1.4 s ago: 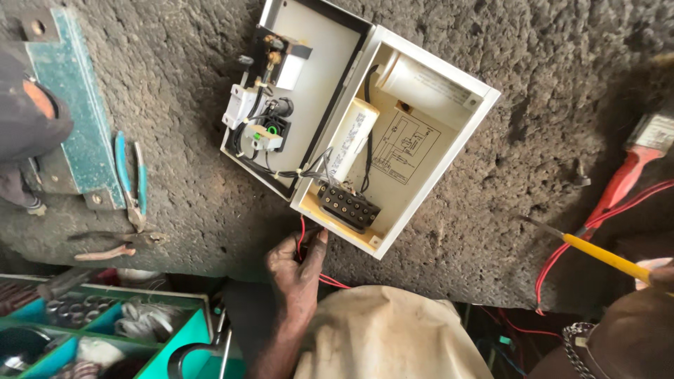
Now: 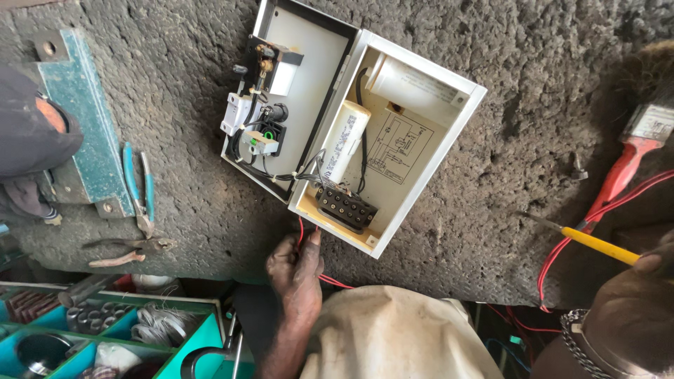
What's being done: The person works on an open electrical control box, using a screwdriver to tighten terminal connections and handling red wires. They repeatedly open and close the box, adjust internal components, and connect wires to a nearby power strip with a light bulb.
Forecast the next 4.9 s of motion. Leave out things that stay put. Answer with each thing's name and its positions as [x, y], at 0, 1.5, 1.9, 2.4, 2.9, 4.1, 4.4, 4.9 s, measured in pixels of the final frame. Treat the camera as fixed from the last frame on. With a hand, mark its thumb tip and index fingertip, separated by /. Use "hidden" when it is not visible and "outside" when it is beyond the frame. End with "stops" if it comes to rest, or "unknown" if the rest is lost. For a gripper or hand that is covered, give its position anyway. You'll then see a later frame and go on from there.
screwdriver with green handle and yellow shaft: [638, 260] [628, 253] [639, 274] outside outside [607, 262] [479, 204] [479, 204]
pair of red wire leads: [303, 238] [302, 235] [308, 233] [311, 227] [308, 239] [307, 246] [308, 273] [314, 308]
left hand: [314, 237]/[314, 245] [318, 230]/[316, 233] [323, 226]/[319, 236] [333, 220]/[332, 230] [331, 234]/[335, 235] [331, 252]/[334, 254] [331, 276]/[328, 274] [336, 322]/[334, 311]
right hand: [655, 304]/[631, 269] outside/[667, 243] outside [671, 371]/[663, 333] outside/[530, 364] [555, 213]/[588, 169] [493, 182]/[514, 161] [358, 333]/[356, 319]

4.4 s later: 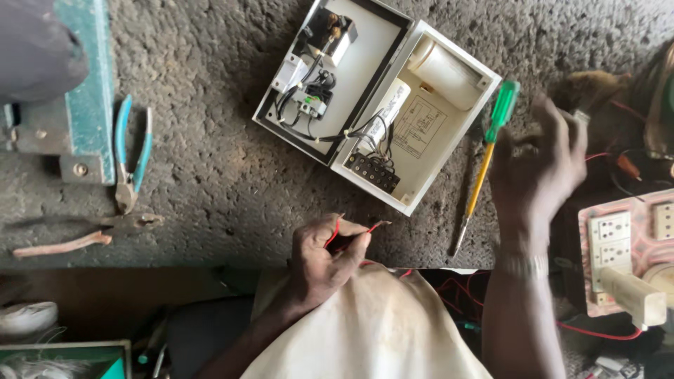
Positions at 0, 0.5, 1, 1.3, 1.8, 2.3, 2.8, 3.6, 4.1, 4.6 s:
pair of red wire leads: [339, 236] [361, 259] [363, 260] [365, 262] [366, 255] [369, 253] [364, 253] [362, 243] [326, 189] [336, 182]
left hand: [365, 235]/[360, 234] [387, 266]/[379, 261] [382, 262]/[376, 260] [385, 268]/[379, 266] [385, 262]/[375, 259] [389, 263]/[379, 261] [388, 266]/[377, 267] [384, 253]/[375, 259] [334, 196]/[337, 191] [344, 187]/[345, 185]
right hand: [502, 139]/[529, 113] [407, 274]/[410, 256] [411, 275]/[415, 256] [408, 265]/[411, 259] [421, 258]/[414, 250] [413, 253]/[416, 251] [425, 263]/[410, 249] [411, 240]/[402, 235] [492, 152]/[497, 146] [486, 148]/[488, 145]

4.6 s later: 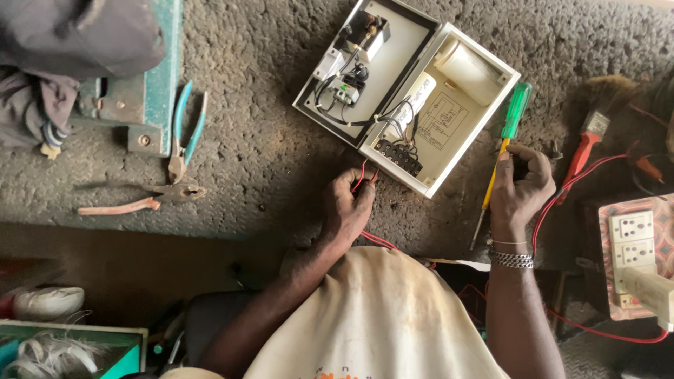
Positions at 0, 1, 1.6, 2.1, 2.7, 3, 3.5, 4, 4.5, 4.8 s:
screwdriver with green handle and yellow shaft: [500, 160] [503, 143] [503, 145] [507, 157] [514, 171] [641, 235] [501, 185] [498, 153] [491, 126] [480, 127]
pair of red wire leads: [362, 179] [356, 191] [354, 193] [354, 186] [344, 189] stops
left hand: [370, 184]/[370, 183] [372, 190]/[375, 189] [370, 191]/[370, 198] [371, 187]/[370, 194] [364, 187]/[365, 187] [362, 183]/[363, 181] stops
right hand: [507, 155]/[509, 153] [502, 160]/[503, 155] [499, 155]/[509, 145] [503, 157]/[514, 150] [497, 134]/[520, 126] [512, 174]/[503, 165] [541, 188]/[491, 192] [567, 148]/[520, 143] [627, 129]/[529, 124] [613, 139]/[536, 128]

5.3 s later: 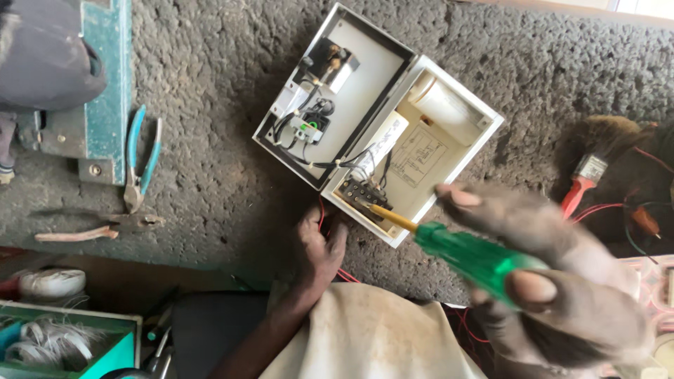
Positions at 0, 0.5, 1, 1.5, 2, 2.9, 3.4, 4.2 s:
screwdriver with green handle and yellow shaft: [419, 231] [447, 223] [479, 212] [500, 242] [529, 253] [524, 241] [472, 246] [471, 273]
right hand: [516, 302]/[488, 231] [554, 301]/[533, 254] [566, 305]/[538, 274] [511, 276]/[501, 255] [515, 264]/[520, 256] [490, 283]/[535, 241] [496, 275]/[493, 262] [479, 315]/[481, 296]

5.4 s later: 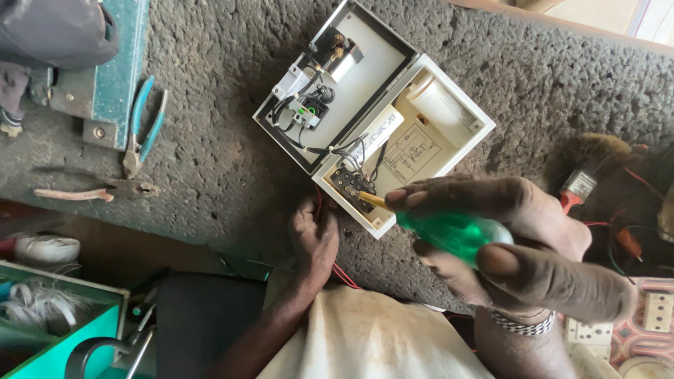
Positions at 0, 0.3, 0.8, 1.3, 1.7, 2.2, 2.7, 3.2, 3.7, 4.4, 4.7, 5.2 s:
white electrical control box with hinged lid: [373, 120] [373, 120] [373, 120] [373, 120] [373, 120] [382, 129] [323, 244] [315, 261] [313, 274] [315, 271] [320, 275] [312, 280]
screwdriver with green handle and yellow shaft: [402, 212] [403, 210] [491, 200] [484, 201] [493, 218] stops
pair of red wire leads: [319, 205] [323, 203] [328, 202] [322, 209] [305, 235] [313, 215] [296, 338] outside outside outside outside outside
left hand: [331, 210]/[332, 205] [335, 213]/[338, 204] [338, 202]/[327, 195] [329, 220]/[332, 225] [308, 238]/[318, 247] [308, 157]/[331, 151] [226, 286]/[252, 257] [309, 342]/[311, 314] [300, 325]/[316, 322] [307, 340]/[325, 326] [307, 343]/[324, 332] [318, 347]/[306, 311]
right hand: [427, 225]/[422, 145] [431, 254]/[457, 210] [502, 195]/[553, 148] [477, 173]/[501, 148] [319, 258]/[315, 244] [364, 218]/[362, 211] [378, 283]/[373, 276] [372, 374]/[396, 350] [380, 371]/[398, 356] [417, 348]/[422, 344] [422, 355]/[435, 363] outside

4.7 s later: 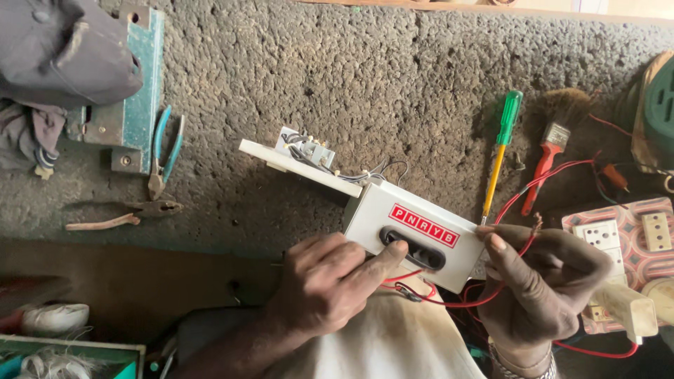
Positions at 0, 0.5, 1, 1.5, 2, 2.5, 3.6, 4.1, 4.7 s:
white electrical control box with hinged lid: [374, 213] [370, 212] [370, 208] [372, 205] [375, 204] [371, 205] [359, 207] [360, 205] [363, 204]
pair of red wire leads: [432, 295] [410, 291] [404, 280] [414, 276] [425, 277] [419, 277] [416, 280] [410, 280] [408, 279]
left hand: [379, 267]/[398, 242] [390, 268]/[376, 230] [390, 270]/[376, 233] [393, 273]/[373, 231] [392, 275]/[399, 248] [389, 273]/[395, 246] stops
right hand: [484, 243]/[500, 237] [458, 278]/[490, 283] [459, 292]/[475, 283] [523, 320]/[504, 305] [505, 311]/[493, 293] [461, 289]/[465, 277] [420, 261]/[429, 241] [430, 242]/[447, 248] [435, 258]/[442, 256]

